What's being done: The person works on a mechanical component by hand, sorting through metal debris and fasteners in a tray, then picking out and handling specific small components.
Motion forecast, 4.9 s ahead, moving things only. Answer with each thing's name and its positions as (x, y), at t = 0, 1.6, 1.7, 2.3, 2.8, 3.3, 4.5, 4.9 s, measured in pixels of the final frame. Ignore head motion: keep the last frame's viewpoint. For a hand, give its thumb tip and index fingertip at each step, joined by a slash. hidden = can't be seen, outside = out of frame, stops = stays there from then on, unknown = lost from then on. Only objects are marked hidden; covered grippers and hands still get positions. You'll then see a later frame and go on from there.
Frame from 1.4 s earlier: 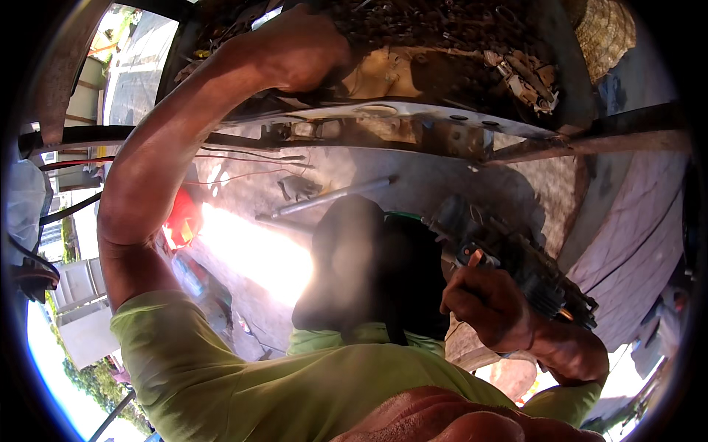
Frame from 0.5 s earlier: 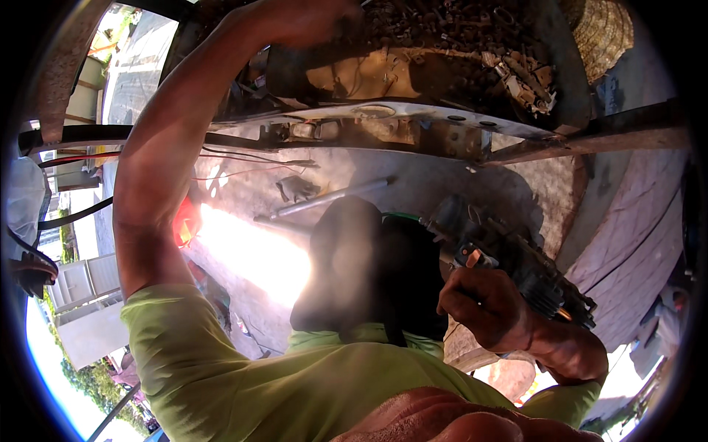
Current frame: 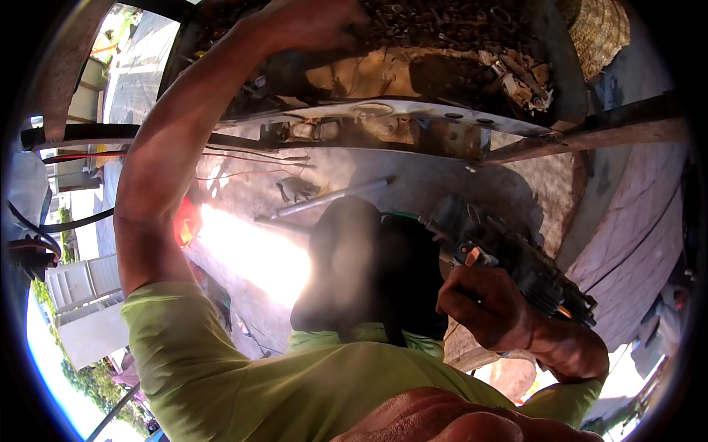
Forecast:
left hand: (345, 37)/(353, 28) (339, 18)/(349, 7) (339, 21)/(347, 9) (338, 21)/(351, 10) (338, 26)/(346, 18) (348, 18)/(351, 6) (416, 29)/(435, 25) (393, 43)/(392, 38)

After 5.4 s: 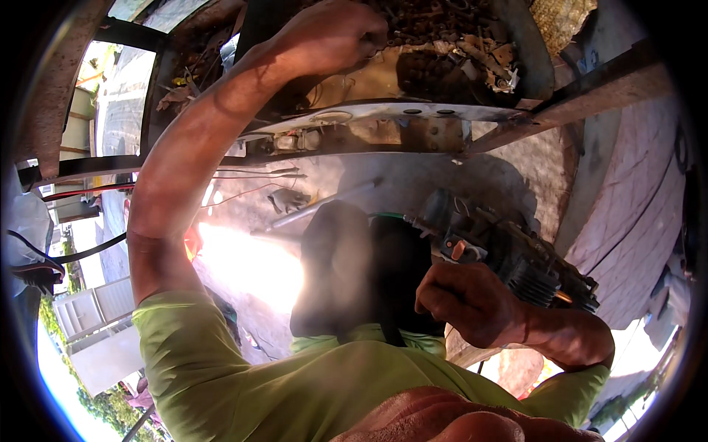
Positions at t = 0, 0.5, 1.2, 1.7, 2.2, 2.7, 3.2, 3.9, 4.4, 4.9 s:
left hand: (373, 43)/(372, 38) (371, 44)/(370, 39) (423, 162)/(427, 151) (398, 141)/(410, 123) (413, 66)/(430, 66) (338, 62)/(343, 55) (328, 42)/(328, 31) (428, 30)/(447, 6) (364, 1)/outside outside
right hand: (427, 297)/(428, 309) (426, 296)/(427, 308) (441, 262)/(428, 284) (436, 267)/(424, 290) (430, 277)/(422, 300) (429, 282)/(423, 299) (427, 288)/(422, 302) (425, 290)/(425, 308) (426, 294)/(427, 310) (426, 297)/(427, 312)

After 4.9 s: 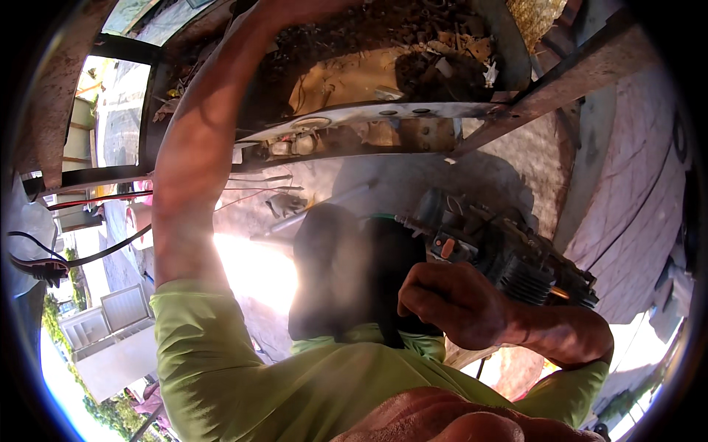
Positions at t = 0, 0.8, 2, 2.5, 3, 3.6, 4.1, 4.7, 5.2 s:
small dark bolt: hidden hidden (383, 13) (436, 56) hidden hidden hidden hidden hidden
left hand: (363, 1)/outside (354, 43)/(366, 35) (382, 8)/outside (399, 68)/(416, 54) (398, 210)/(415, 184) (422, 83)/(447, 73) (379, 7)/outside outside (421, 76)/(444, 63)
right hand: (409, 296)/(412, 311) (407, 298)/(410, 312) (406, 295)/(408, 306) (422, 251)/(406, 290) (424, 260)/(410, 290) (411, 278)/(412, 307) (412, 287)/(410, 309) (408, 291)/(409, 313) (407, 292)/(408, 313)

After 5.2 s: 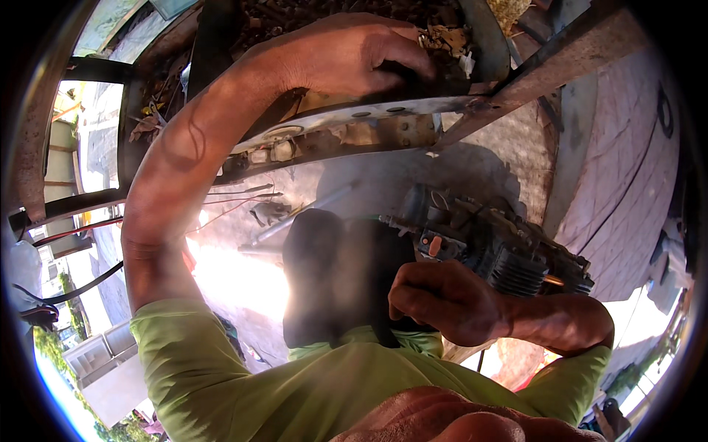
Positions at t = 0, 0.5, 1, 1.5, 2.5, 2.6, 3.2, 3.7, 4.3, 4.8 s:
left hand: (395, 73)/(420, 58) (390, 72)/(425, 58) outside outside (396, 42)/(391, 25) (395, 41)/(390, 24) (396, 42)/(391, 26) (402, 107)/(413, 90) (442, 78)/(460, 60) (402, 38)/(412, 18)

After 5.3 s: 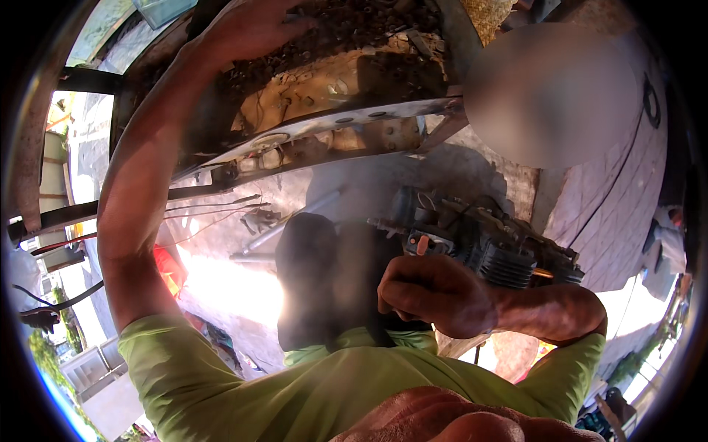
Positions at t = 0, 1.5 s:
left hand: (304, 20)/(302, 2) (316, 39)/(322, 22)

